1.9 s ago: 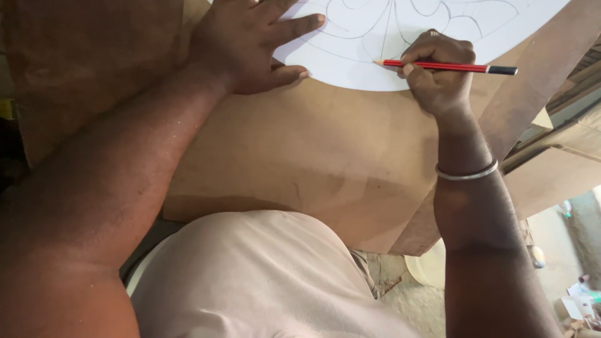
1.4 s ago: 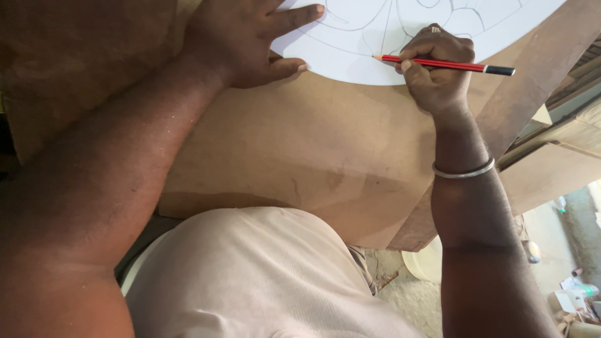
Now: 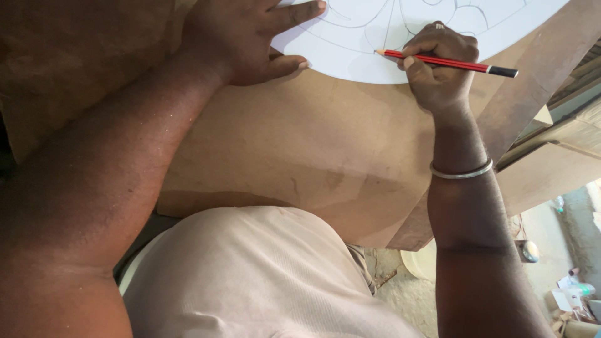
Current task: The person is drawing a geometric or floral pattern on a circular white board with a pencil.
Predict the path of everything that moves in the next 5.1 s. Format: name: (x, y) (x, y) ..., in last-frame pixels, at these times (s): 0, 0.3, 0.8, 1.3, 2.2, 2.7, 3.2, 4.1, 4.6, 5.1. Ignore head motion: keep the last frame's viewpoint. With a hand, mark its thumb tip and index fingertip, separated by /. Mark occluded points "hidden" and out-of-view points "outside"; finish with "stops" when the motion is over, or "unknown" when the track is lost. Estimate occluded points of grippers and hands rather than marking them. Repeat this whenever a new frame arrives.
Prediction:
red pencil with black end: (446, 62) (446, 61) (446, 60) (447, 59) (446, 58) (443, 56) (442, 55) stops
right hand: (410, 53)/(411, 54) (412, 54)/(410, 54) (413, 53)/(410, 53) (412, 52)/(409, 54) (410, 52)/(406, 54) (408, 50)/(405, 51) (408, 48)/(406, 49) (410, 44)/(407, 44) stops

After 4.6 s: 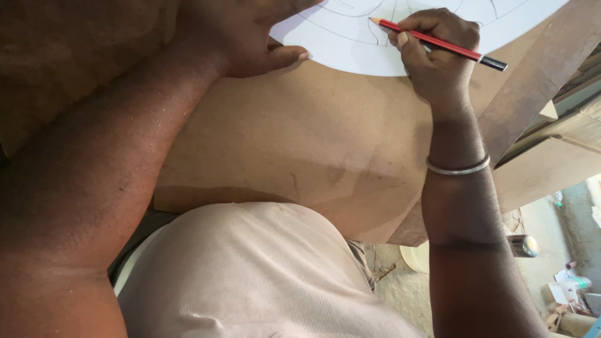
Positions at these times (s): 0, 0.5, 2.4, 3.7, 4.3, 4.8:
red pencil with black end: (438, 43) (438, 42) (438, 41) (445, 45) (452, 50) (467, 70)
right hand: (407, 31)/(404, 31) (408, 30)/(405, 30) (408, 29)/(406, 30) (414, 41)/(406, 40) (420, 45)/(411, 44) (434, 60)/(433, 56)

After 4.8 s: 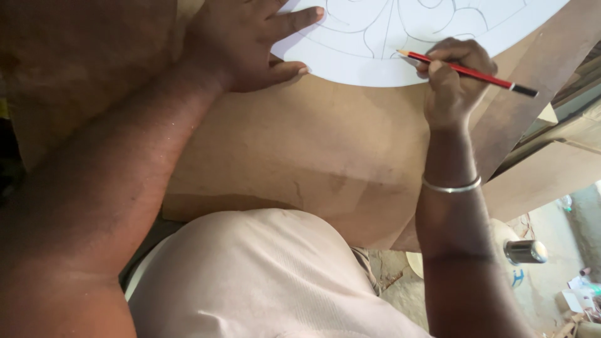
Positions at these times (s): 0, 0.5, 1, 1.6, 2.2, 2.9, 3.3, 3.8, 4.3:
red pencil with black end: (467, 72) (454, 86) (453, 89) (456, 89) (461, 90) stops
left hand: (297, 69)/(307, 12) (302, 71)/(307, 18) (301, 70)/(310, 19) (303, 73)/(312, 21) (303, 76)/(320, 20) (311, 73)/(326, 16) (312, 72)/(331, 13) stops
right hand: (434, 63)/(433, 59) (428, 77)/(426, 72) (426, 77)/(423, 73) (430, 75)/(427, 72) (437, 73)/(432, 70) (443, 70)/(440, 71) stops

